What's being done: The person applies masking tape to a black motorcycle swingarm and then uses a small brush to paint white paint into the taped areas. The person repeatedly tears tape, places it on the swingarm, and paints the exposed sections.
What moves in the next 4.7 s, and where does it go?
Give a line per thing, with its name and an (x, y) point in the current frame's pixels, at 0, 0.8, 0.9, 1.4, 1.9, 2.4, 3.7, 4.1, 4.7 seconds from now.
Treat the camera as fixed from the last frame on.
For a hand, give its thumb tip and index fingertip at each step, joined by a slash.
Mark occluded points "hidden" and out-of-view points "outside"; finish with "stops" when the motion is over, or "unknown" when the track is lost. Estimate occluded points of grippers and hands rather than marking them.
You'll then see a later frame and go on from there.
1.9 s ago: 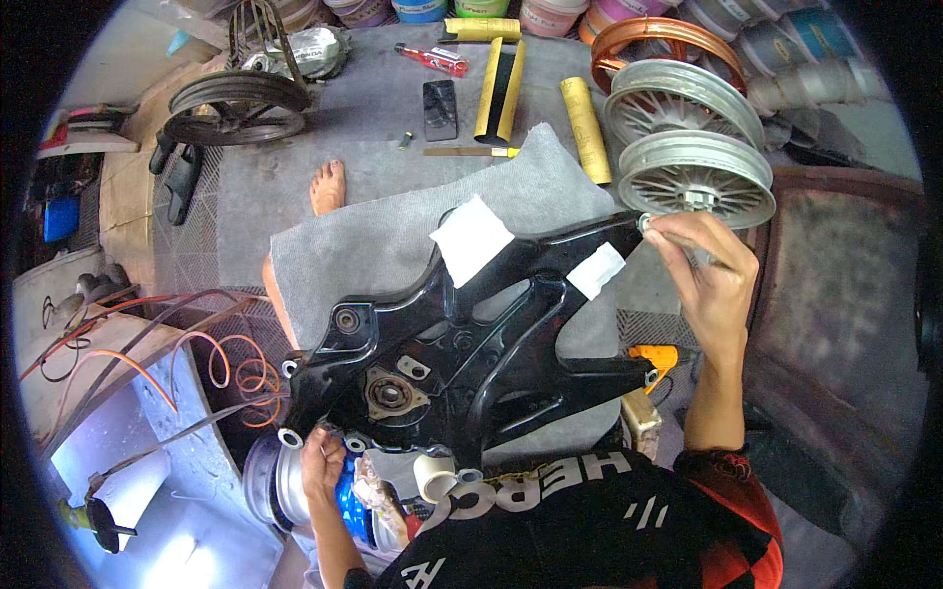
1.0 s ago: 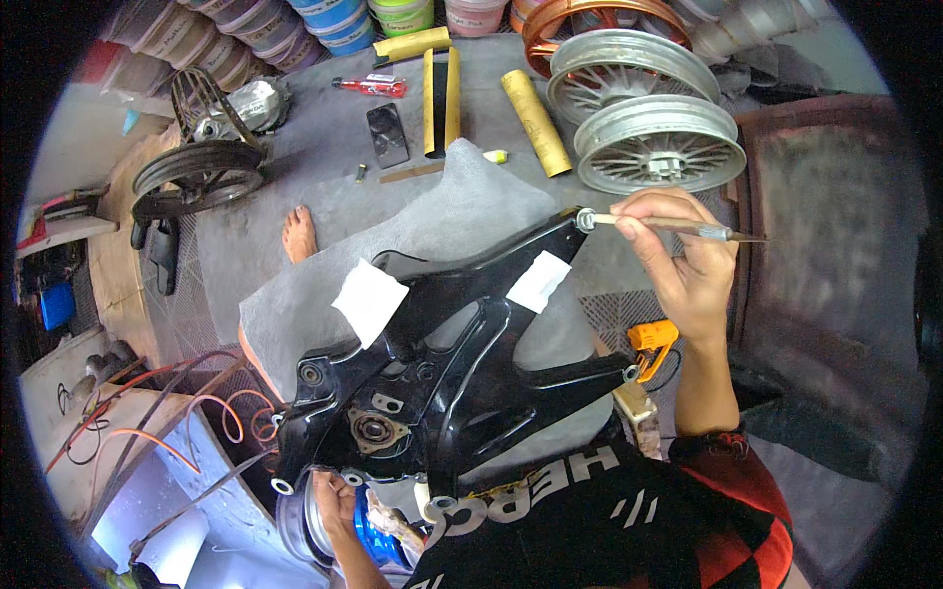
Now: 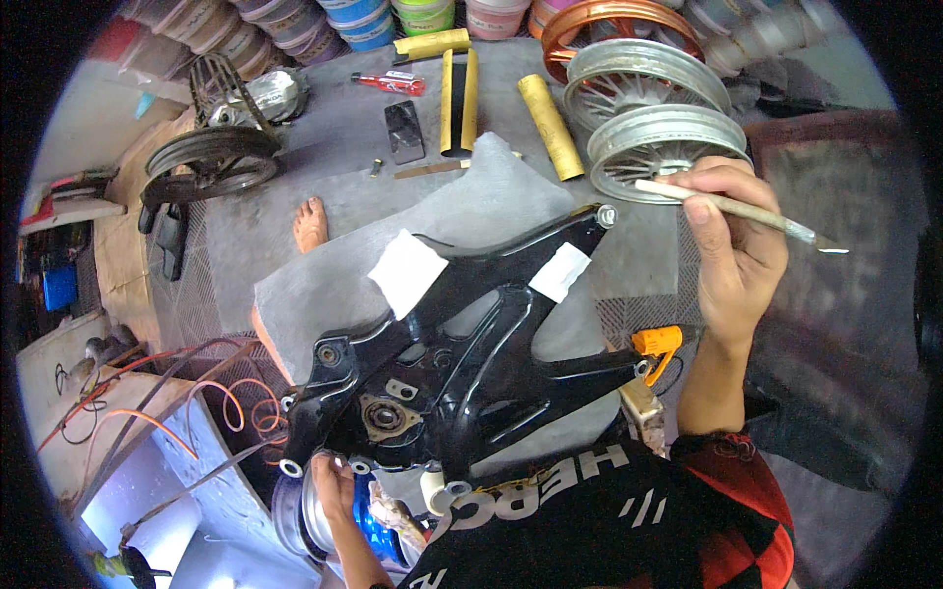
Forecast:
black motorcycle swingarm: (454, 362) (416, 380) (416, 380) (416, 380) (416, 380) (416, 380) (416, 380) (416, 380) (402, 383)
craft knife with pale handle: (737, 211) (525, 253) (513, 247) (506, 214) (520, 213) (512, 232) (485, 249) (480, 218) (482, 232)
white masking tape patch: (407, 272) (407, 272) (407, 272) (407, 272) (407, 272) (424, 252) (361, 176) (320, 189) (343, 178)
left hand: (324, 450)/(324, 448) (343, 426)/(339, 417) (343, 424)/(340, 415) (319, 420)/(322, 415) (350, 267)/(345, 240) (405, 230)/(398, 206) (396, 242)/(383, 219) (368, 259)/(367, 225) (389, 256)/(384, 223)
right hand: (684, 202)/(694, 181) (465, 268)/(460, 242) (459, 263)/(443, 239) (447, 249)/(438, 231) (445, 250)/(442, 234) (442, 258)/(439, 242) (427, 260)/(413, 249) (427, 250)/(415, 236) (425, 252)/(411, 240)

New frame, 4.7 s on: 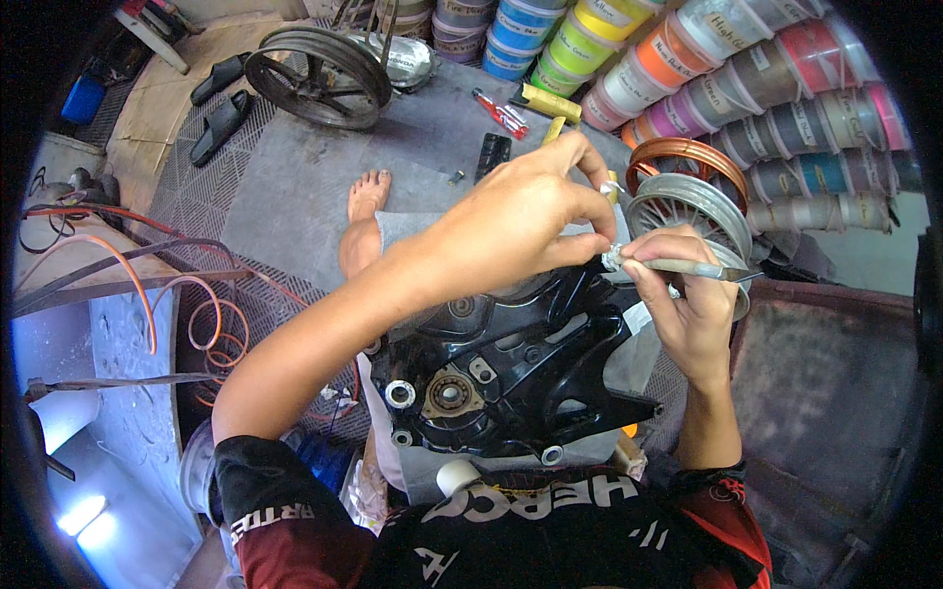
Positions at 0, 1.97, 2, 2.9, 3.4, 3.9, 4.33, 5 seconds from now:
black motorcycle swingarm: (516, 359) (507, 355) (508, 356) (516, 361) (553, 364) (569, 350) (551, 348) (549, 346)
craft knife with pale handle: (684, 268) (694, 271) (694, 273) (692, 263) (794, 317) (727, 309) (708, 304) (712, 302)
white masking tape patch: (610, 187) (617, 198) (618, 198) (625, 198) (553, 163) (615, 224) (627, 232) (628, 226)
left hand: (596, 253)/(605, 230) (604, 268)/(622, 242) (604, 268)/(622, 242) (607, 274)/(625, 251) (526, 240)/(543, 199) (566, 290)/(608, 267) (574, 286)/(617, 271) (584, 276)/(614, 263)
right hand: (626, 263)/(638, 251) (636, 263)/(656, 263) (636, 266)/(656, 265) (634, 262)/(651, 258) (773, 301)/(784, 301) (675, 300)/(702, 280) (650, 295)/(676, 274) (655, 293)/(681, 277)

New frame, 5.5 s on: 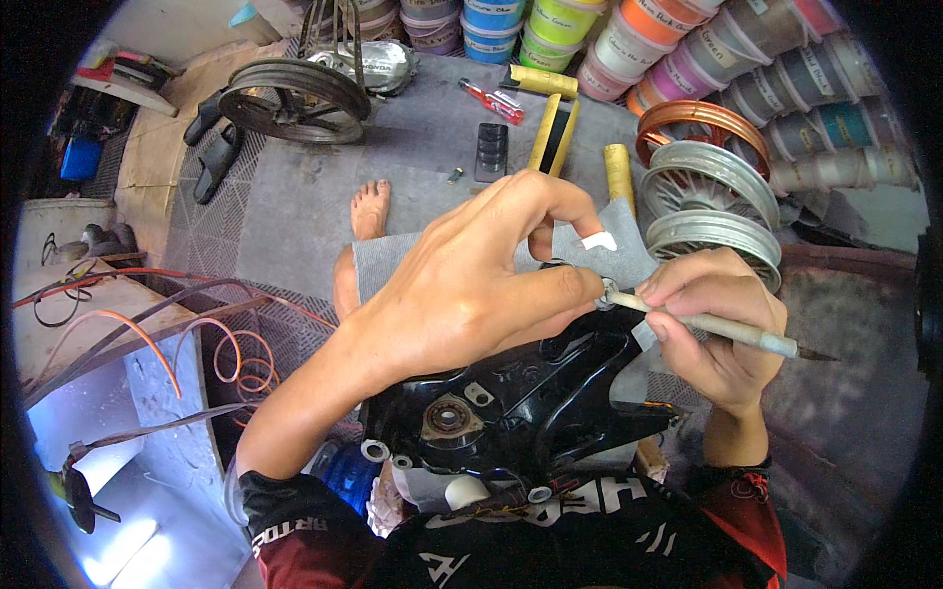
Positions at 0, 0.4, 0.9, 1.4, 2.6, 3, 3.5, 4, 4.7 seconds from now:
black motorcycle swingarm: (513, 389) (506, 390) (502, 390) (500, 388) (494, 389) (498, 391) (499, 392) (489, 391) (530, 386)
craft knife with pale handle: (713, 325) (713, 286) (715, 296) (704, 326) (697, 320) (707, 325) (693, 348) (733, 287) (714, 326)
white masking tape patch: (598, 241) (595, 236) (587, 230) (590, 233) (590, 232) (622, 248) (618, 228) (599, 209) (588, 212)
left hand: (563, 308)/(587, 290) (566, 308)/(587, 289) (561, 303)/(582, 283) (559, 308)/(581, 286) (556, 308)/(572, 289) (586, 316)/(619, 296) (584, 308)/(607, 276) (581, 301)/(594, 265) (590, 296)/(582, 270)
right hand: (644, 318)/(674, 295) (644, 292)/(673, 271) (647, 294)/(676, 277) (635, 311)/(657, 300) (625, 311)/(645, 292) (638, 320)/(656, 303) (619, 332)/(634, 310) (668, 290)/(689, 268) (646, 326)/(670, 306)

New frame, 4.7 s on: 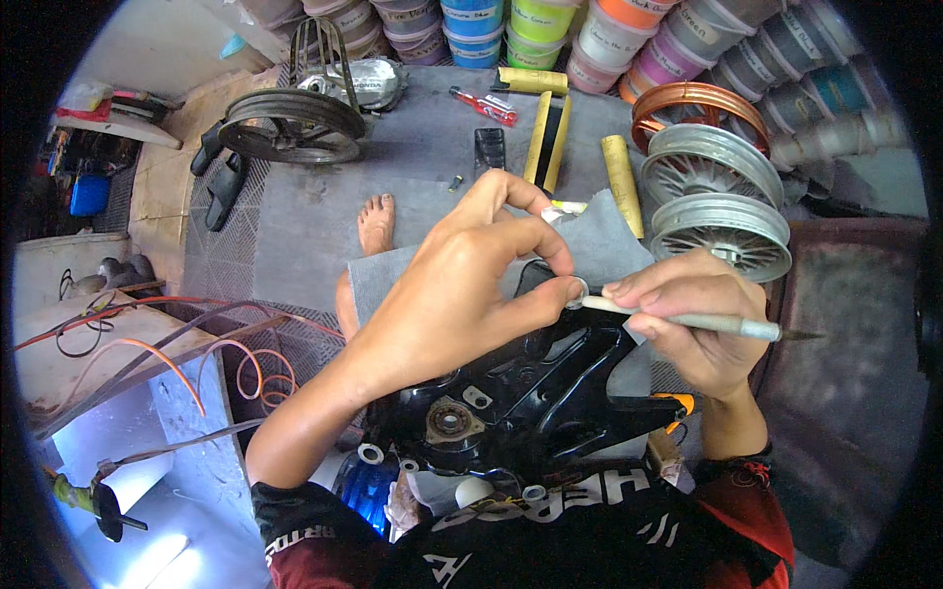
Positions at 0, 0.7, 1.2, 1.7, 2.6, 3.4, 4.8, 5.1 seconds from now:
craft knife with pale handle: (693, 320) (681, 327) (673, 290) (678, 270) (670, 303) (726, 278) (725, 309) (691, 314)
white masking tape patch: (557, 214) (562, 214) (553, 215) (544, 216) hidden (560, 214) (479, 245) (399, 252)
left hand: (566, 297)/(556, 272) (569, 295)/(557, 267) (563, 294)/(558, 267) (549, 286)/(562, 270) (559, 293)/(568, 270) (578, 291)/(559, 270) (490, 280)/(489, 221) (408, 275)/(386, 205)
right hand: (621, 323)/(642, 301) (605, 322)/(617, 300) (631, 294)/(643, 279) (620, 281)/(633, 257) (614, 301)/(625, 286) (680, 289)/(695, 270) (671, 312)/(695, 287) (635, 313)/(654, 295)

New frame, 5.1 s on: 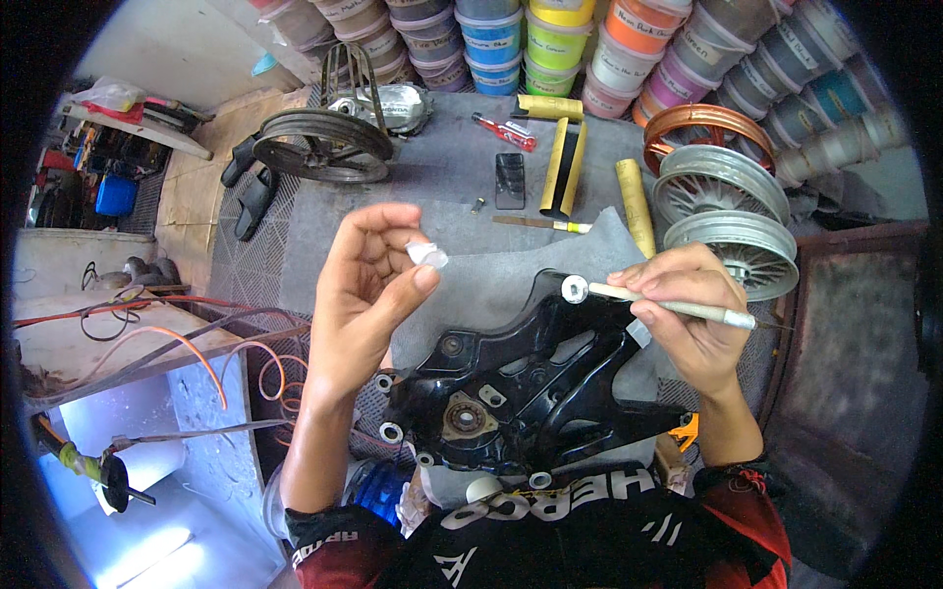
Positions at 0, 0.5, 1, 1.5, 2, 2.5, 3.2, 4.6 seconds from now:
craft knife with pale handle: (678, 306) (662, 269) (756, 288) (802, 301) (802, 282) (814, 302) (816, 347) (665, 446)
white masking tape patch: (427, 255) (399, 300) (329, 339) (319, 434) (419, 489) (413, 494) (413, 494) hidden
left hand: (434, 273)/(417, 215) (395, 312)/(390, 269) (328, 349)/(316, 319) (320, 444)/(312, 431) (415, 506)/(401, 474) (386, 497)/(384, 482) (403, 510)/(399, 506) (348, 470)/(343, 458)
right hand: (629, 308)/(643, 290) (634, 278)/(639, 263) (749, 287)/(748, 273) (802, 303)/(795, 284) (810, 286)/(799, 270) (816, 305)/(810, 293) (813, 343)/(806, 332) (652, 458)/(639, 414)

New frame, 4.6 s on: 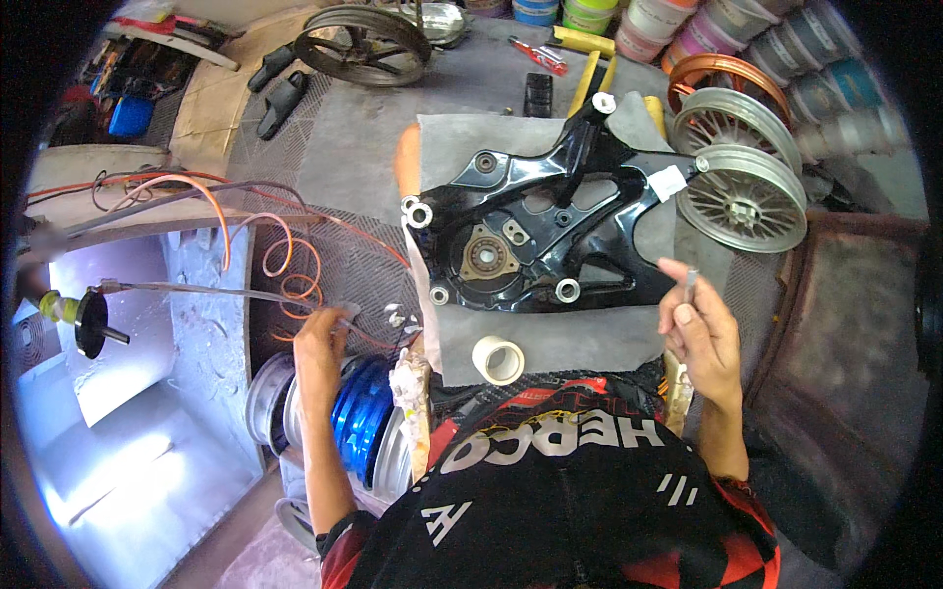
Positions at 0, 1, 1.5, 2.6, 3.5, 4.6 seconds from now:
craft knife with pale handle: (688, 297) (694, 290) (694, 281) (712, 266) (726, 301) (601, 381)
roll of masking tape: (498, 359) (598, 282) (618, 251) (634, 276) (654, 256) (572, 349)
rectangular masking tape piece: hidden hidden hidden (551, 267) (519, 265) (518, 374)
left hand: (345, 331)/(343, 315) (563, 354)/(565, 261) (569, 277)/(576, 254) (516, 265)/(504, 255) (451, 311)/(406, 233) (520, 362)/(509, 350)
right hand: (676, 307)/(662, 263) (597, 341)/(669, 301) (599, 301)/(670, 281) (608, 321)/(681, 270) (603, 310)/(672, 310) (539, 394)/(563, 389)

